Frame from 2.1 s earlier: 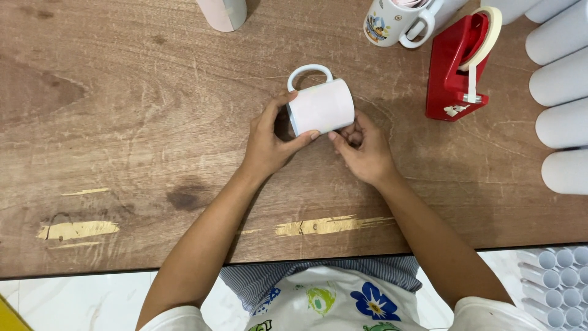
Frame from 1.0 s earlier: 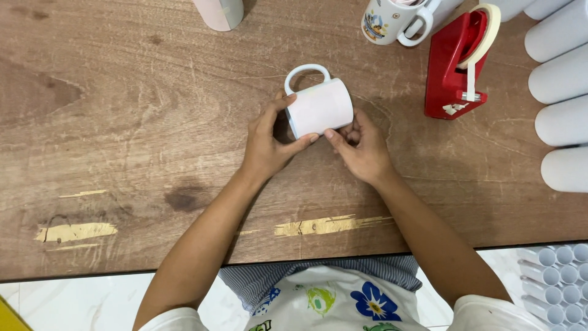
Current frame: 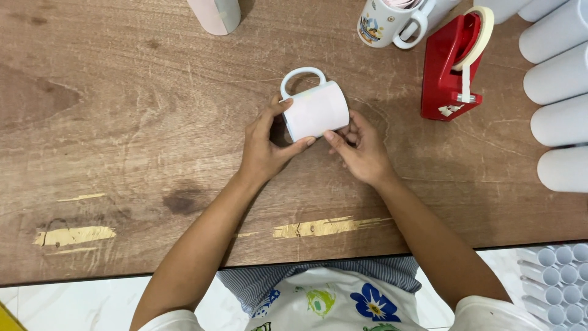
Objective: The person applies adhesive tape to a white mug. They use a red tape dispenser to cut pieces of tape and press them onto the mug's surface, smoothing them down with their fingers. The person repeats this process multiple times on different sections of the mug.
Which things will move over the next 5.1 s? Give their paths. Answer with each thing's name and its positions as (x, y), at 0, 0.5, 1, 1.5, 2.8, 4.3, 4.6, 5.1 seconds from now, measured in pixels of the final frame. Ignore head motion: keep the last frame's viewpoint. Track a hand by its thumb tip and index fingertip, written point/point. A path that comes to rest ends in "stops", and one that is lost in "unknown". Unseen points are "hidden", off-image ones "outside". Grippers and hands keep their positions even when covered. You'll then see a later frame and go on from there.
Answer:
white mug with paper taped on: (315, 109) (316, 108) (314, 106) (318, 110) (304, 131) (302, 138) (285, 149) (280, 153)
left hand: (313, 140)/(289, 101) (314, 136)/(290, 94) (306, 128)/(270, 112) (311, 145)/(308, 139) (298, 159)/(310, 158) (291, 169)/(291, 169) (277, 185)/(275, 178) (269, 188)/(268, 183)
right hand: (327, 134)/(334, 116) (325, 137)/(336, 120) (327, 135)/(338, 121) (334, 137)/(343, 121) (322, 159)/(339, 155) (317, 165)/(332, 168) (298, 181)/(319, 177) (297, 186)/(312, 176)

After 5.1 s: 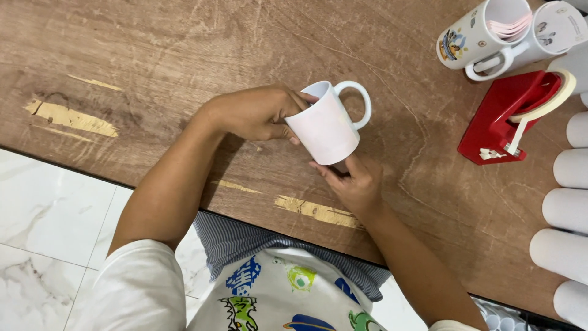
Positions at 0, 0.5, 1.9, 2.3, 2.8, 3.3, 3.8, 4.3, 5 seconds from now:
white mug with paper taped on: (323, 122) (339, 111) (359, 100) (358, 100) (358, 100) (358, 100) (357, 99) (358, 102) (360, 108)
left hand: (308, 150)/(306, 145) (325, 140)/(325, 137) (356, 127)/(362, 123) (356, 128)/(362, 123) (355, 129)/(364, 122) (354, 130)/(363, 120) (353, 129)/(362, 119) (357, 130)/(356, 132) (346, 120)/(340, 137)
right hand: (319, 162)/(338, 159) (335, 149)/(355, 150) (375, 120)/(379, 113) (373, 125)/(370, 115) (371, 123)/(371, 121) (368, 125)/(373, 129) (363, 126)/(368, 121) (373, 121)/(374, 122) (403, 122)/(406, 109)

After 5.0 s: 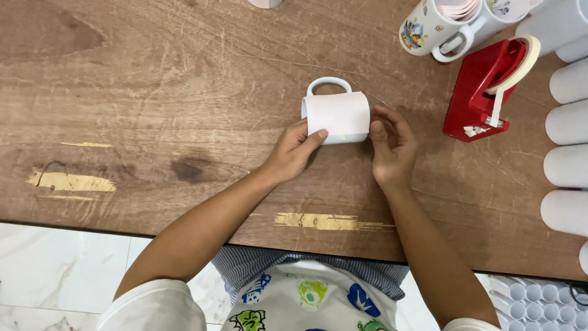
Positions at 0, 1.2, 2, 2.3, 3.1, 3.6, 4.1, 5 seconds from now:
left hand: (324, 130)/(322, 147) (332, 149)/(338, 142) (335, 145)/(339, 141) (335, 145)/(339, 142) (331, 148)/(325, 153) (329, 146)/(320, 153) (326, 140)/(320, 146) (327, 139)/(324, 142)
right hand: (379, 122)/(380, 107) (361, 146)/(372, 125) (364, 150)/(375, 131) (365, 149)/(374, 130) (363, 147)/(373, 127) (361, 145)/(378, 118) (347, 133)/(347, 123) (335, 136)/(341, 120)

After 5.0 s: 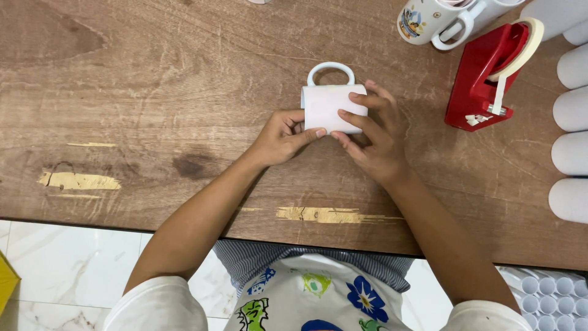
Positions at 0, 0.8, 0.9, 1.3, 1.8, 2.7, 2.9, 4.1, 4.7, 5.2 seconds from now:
white mug with paper taped on: (334, 109) (332, 105) (333, 105) (333, 106) (332, 106) (361, 108) (364, 113) (337, 122) stops
left hand: (325, 132)/(322, 135) (325, 130)/(322, 131) (325, 130)/(322, 131) (326, 128)/(321, 133) (324, 129)/(320, 132) (330, 149)/(333, 134) (334, 148)/(334, 136) (316, 114)/(324, 109) stops
right hand: (333, 129)/(338, 112) (334, 130)/(341, 109) (334, 129)/(342, 110) (337, 132)/(342, 112) (338, 131)/(341, 111) (358, 139)/(425, 109) (355, 153)/(439, 104) outside outside outside

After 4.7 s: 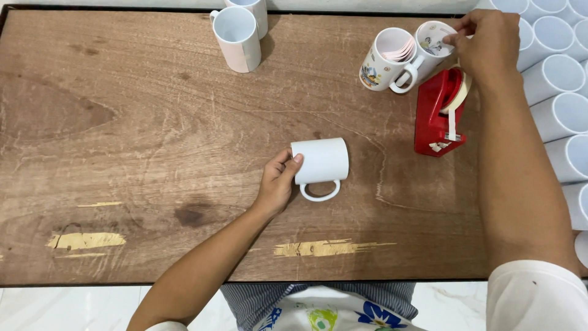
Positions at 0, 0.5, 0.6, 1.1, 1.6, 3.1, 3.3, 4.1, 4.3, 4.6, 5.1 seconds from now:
small printed transfer paper: (452, 42) (470, 28) (466, 31) (320, 153) (323, 160) stops
left hand: (300, 157)/(308, 152) (300, 156)/(309, 150) (301, 156)/(310, 153) (308, 160)/(312, 152) (312, 162)/(310, 153) (315, 183)/(305, 146) stops
right hand: (448, 39)/(455, 32) outside/(508, 15) (475, 20)/(477, 28) (306, 181)/(309, 164) (331, 177)/(331, 149) (332, 179)/(331, 148) (332, 178)/(332, 148) stops

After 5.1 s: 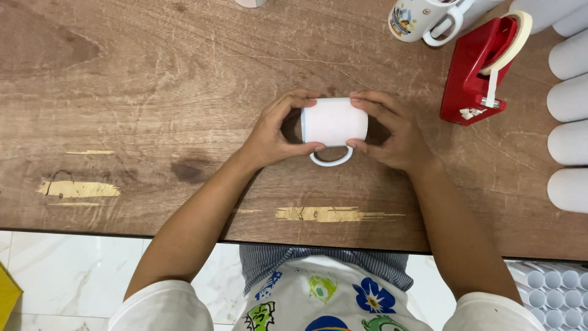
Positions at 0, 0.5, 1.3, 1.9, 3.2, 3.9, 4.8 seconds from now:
piece of adhesive tape: hidden hidden hidden hidden hidden (490, 93) (493, 105)
right hand: (347, 141)/(352, 102) (353, 141)/(360, 101) (352, 141)/(358, 105) (353, 140)/(357, 103) (479, 78)/(481, 75) (494, 93)/(489, 97) (492, 101)/(524, 100)

